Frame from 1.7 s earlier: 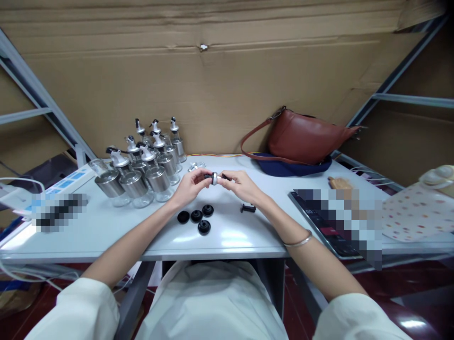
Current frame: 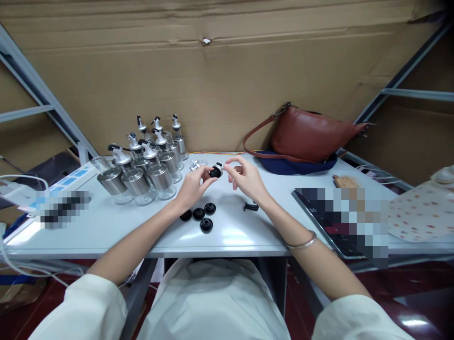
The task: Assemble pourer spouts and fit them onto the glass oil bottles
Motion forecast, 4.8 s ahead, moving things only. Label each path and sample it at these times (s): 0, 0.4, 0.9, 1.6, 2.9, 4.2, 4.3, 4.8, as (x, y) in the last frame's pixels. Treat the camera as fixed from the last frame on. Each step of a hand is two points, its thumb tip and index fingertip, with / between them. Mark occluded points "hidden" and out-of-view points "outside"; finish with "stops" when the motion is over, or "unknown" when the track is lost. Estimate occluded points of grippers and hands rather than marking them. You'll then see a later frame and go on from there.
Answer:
right hand: (223, 166)/(225, 166) (217, 175)/(220, 172) (219, 172)/(218, 168) (217, 179)/(216, 174) (219, 187)/(218, 180) (219, 178)/(228, 176) (219, 178)/(226, 175) (219, 175)/(212, 171)

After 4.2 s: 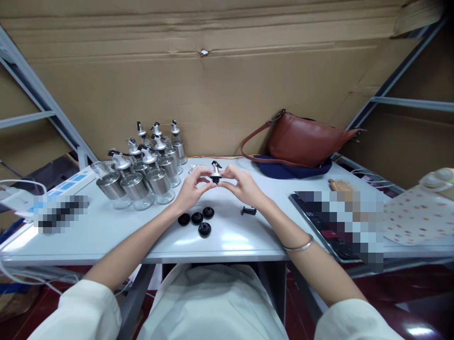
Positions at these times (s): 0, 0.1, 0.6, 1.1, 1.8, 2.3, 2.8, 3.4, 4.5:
assembled silver pourer with black stopper: (216, 174) (216, 174) (217, 173) (231, 161) (237, 158) (252, 171) (252, 178) (243, 191) (242, 194)
glass oil bottle with steel sleeve: (103, 172) (103, 172) (103, 172) (99, 176) (118, 219) (217, 251) (236, 223) (234, 226) (234, 227)
left hand: (216, 184)/(214, 175) (215, 183)/(213, 174) (215, 183)/(217, 176) (101, 164)/(74, 150) (107, 201)/(91, 193) (212, 233)/(215, 216) (242, 217)/(226, 183) (241, 218)/(238, 185) (243, 215)/(238, 195)
right hand: (217, 183)/(226, 180) (217, 182)/(224, 180) (216, 179)/(210, 175) (230, 165)/(223, 162) (235, 164)/(228, 158) (255, 178)/(247, 163) (258, 188)/(253, 177) (244, 209)/(240, 193) (248, 208)/(236, 198)

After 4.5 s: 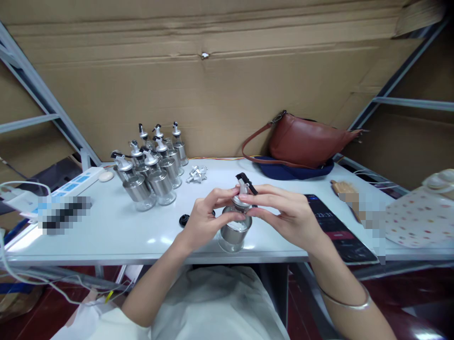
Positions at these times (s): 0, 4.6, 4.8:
assembled silver pourer with black stopper: (243, 195) (98, 165) (98, 165)
glass oil bottle with steel sleeve: (235, 229) (114, 190) (114, 190)
left hand: (244, 217)/(240, 197) (213, 196)/(216, 188) (214, 196)/(219, 189)

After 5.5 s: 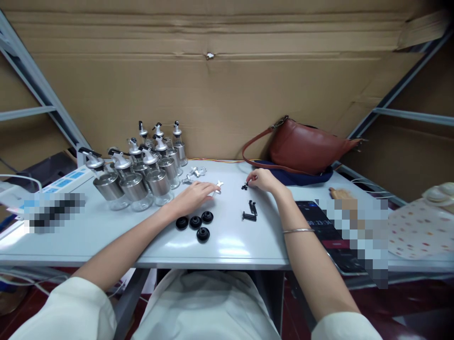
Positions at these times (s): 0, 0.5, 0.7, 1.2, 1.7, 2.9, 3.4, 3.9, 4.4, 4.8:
small black spout cap: (248, 182) (232, 176) (227, 178) (228, 179) (229, 180) (225, 181) (220, 178) (216, 176) (216, 176) (222, 178)
black pourer lever: (251, 205) (251, 205) (251, 205) (251, 205) (251, 205) (251, 205) (251, 205) (251, 205) (250, 202) (229, 182)
left hand: (213, 198)/(220, 192) (213, 197)/(221, 192) (214, 196)/(221, 191) (214, 196)/(222, 190) (215, 195)/(223, 186) (214, 196)/(218, 183) (216, 195)/(221, 183) (215, 195)/(220, 185) (212, 195)/(222, 187) (216, 197)/(226, 191)
right hand: (250, 184)/(247, 183) (232, 177)/(231, 175) (228, 181)/(226, 179) (228, 181)/(228, 180) (230, 181)/(218, 177) (226, 181)/(218, 179) (221, 180)/(218, 178) (231, 169)/(240, 175) (248, 197)/(249, 196) (227, 175)/(225, 175)

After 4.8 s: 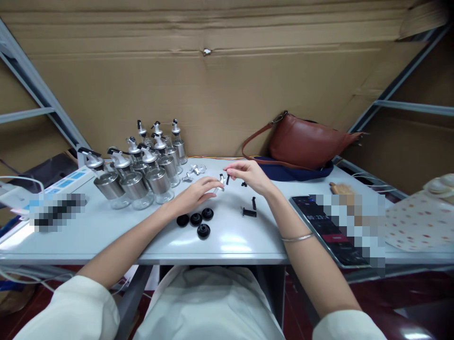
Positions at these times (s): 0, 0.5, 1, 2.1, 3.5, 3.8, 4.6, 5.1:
silver pourer spout body: (221, 182) (223, 182) (221, 181) (222, 182) (224, 185) (224, 186) (217, 180) (213, 174)
black pourer lever: (228, 178) (228, 180) (227, 179) (226, 177) (227, 177) (226, 176) (217, 170) (213, 165)
left hand: (215, 194)/(226, 188) (215, 194)/(225, 190) (216, 193)/(227, 186) (216, 195)/(225, 186) (217, 197)/(226, 187) (218, 199)/(226, 188) (215, 192)/(217, 176) (213, 186)/(212, 175)
right hand: (226, 172)/(225, 172) (221, 174)/(225, 175) (224, 171)/(226, 173) (221, 171)/(223, 173) (231, 180)/(222, 183) (230, 182)/(221, 183) (218, 176)/(216, 183) (217, 177)/(215, 177)

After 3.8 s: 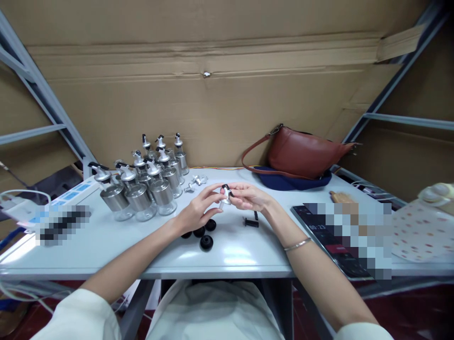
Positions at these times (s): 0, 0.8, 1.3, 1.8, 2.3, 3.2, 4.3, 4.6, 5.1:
silver pourer spout body: (226, 196) (218, 190) (215, 185) (220, 189) (228, 184) (218, 188) (212, 185) (210, 186) (213, 189)
black pourer lever: (227, 188) (219, 182) (215, 176) (225, 183) (235, 176) (229, 186) (219, 182) (221, 184) (223, 187)
round black ribbed stopper: (210, 225) (210, 225) (210, 225) (210, 225) (209, 224) (203, 187) (205, 187) stops
left hand: (220, 210)/(227, 199) (217, 202)/(218, 187) (215, 196)/(213, 186) (216, 199)/(216, 186) (213, 223)/(209, 222) (205, 179)/(201, 185) (206, 184)/(205, 190) (207, 187)/(208, 187) (210, 192)/(208, 185)
right hand: (231, 192)/(222, 193) (219, 187)/(217, 194) (218, 188)/(216, 187) (217, 187)/(223, 194) (226, 178)/(233, 185) (217, 191)/(221, 187) (216, 187)/(214, 193) (218, 188)/(208, 192) (211, 191)/(215, 190)

